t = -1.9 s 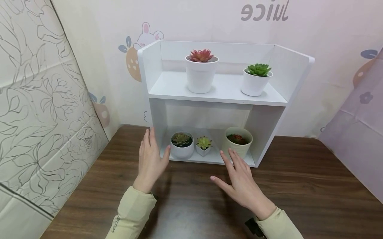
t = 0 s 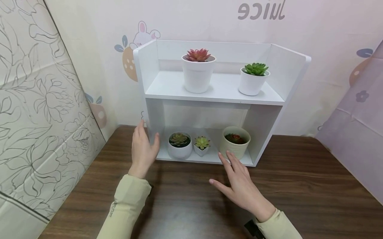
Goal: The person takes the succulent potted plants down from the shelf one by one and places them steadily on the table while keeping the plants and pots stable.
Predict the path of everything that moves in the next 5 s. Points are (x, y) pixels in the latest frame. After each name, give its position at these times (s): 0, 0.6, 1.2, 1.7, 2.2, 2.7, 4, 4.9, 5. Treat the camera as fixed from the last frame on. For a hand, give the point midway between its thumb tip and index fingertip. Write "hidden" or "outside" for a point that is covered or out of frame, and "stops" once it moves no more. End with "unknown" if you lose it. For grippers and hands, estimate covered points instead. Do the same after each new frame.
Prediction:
left hand: (155, 127) (155, 123) stops

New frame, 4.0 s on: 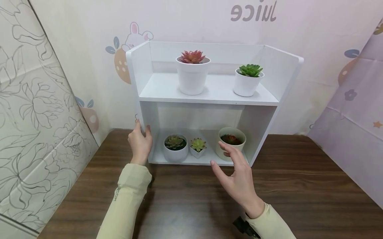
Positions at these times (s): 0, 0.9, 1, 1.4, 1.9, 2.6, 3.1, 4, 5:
right hand: (222, 153) (223, 145) (224, 144) (225, 141) (225, 137) (223, 127) (221, 117) (218, 100) (212, 81)

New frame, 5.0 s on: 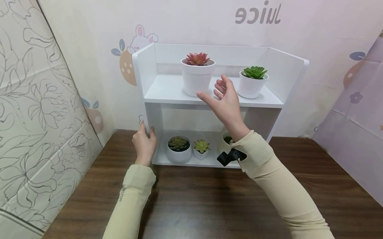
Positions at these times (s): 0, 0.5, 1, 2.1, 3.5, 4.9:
right hand: (216, 83) (212, 78) (208, 74) (204, 74) (205, 77) (209, 79)

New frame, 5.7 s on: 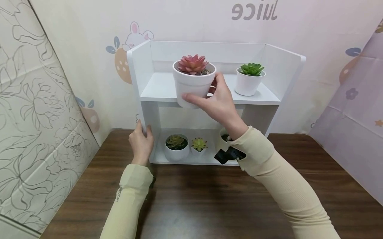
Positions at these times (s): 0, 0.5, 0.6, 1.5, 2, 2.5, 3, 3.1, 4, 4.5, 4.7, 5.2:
red succulent in white pot: (193, 80) (192, 88) (192, 90) (190, 100) (190, 104) (189, 107) (189, 111) (189, 112) (190, 117) (190, 118) (190, 119) (191, 123)
right hand: (201, 83) (200, 92) (200, 93) (198, 103) (197, 107) (197, 110) (196, 113) (196, 113) (198, 117) (198, 120) (197, 121) (198, 124)

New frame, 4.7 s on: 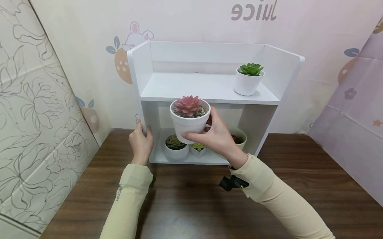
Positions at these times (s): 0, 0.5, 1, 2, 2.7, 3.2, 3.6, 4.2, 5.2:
red succulent in white pot: (190, 119) (191, 122) (190, 127) (190, 137) (187, 142) (185, 147) (185, 150) (185, 155) (183, 163)
right hand: (197, 120) (198, 123) (195, 128) (196, 139) (193, 146) (191, 149) (191, 153) (190, 157) (189, 166)

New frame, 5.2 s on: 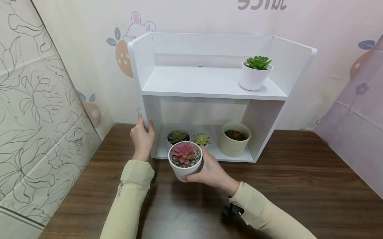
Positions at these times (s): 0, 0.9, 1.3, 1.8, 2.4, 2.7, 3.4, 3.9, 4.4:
red succulent in white pot: (185, 161) (182, 169) (181, 172) (180, 175) (181, 177) stops
right hand: (191, 163) (189, 171) (189, 176) (189, 178) (188, 179) (190, 182) (195, 177) (210, 169) (240, 126)

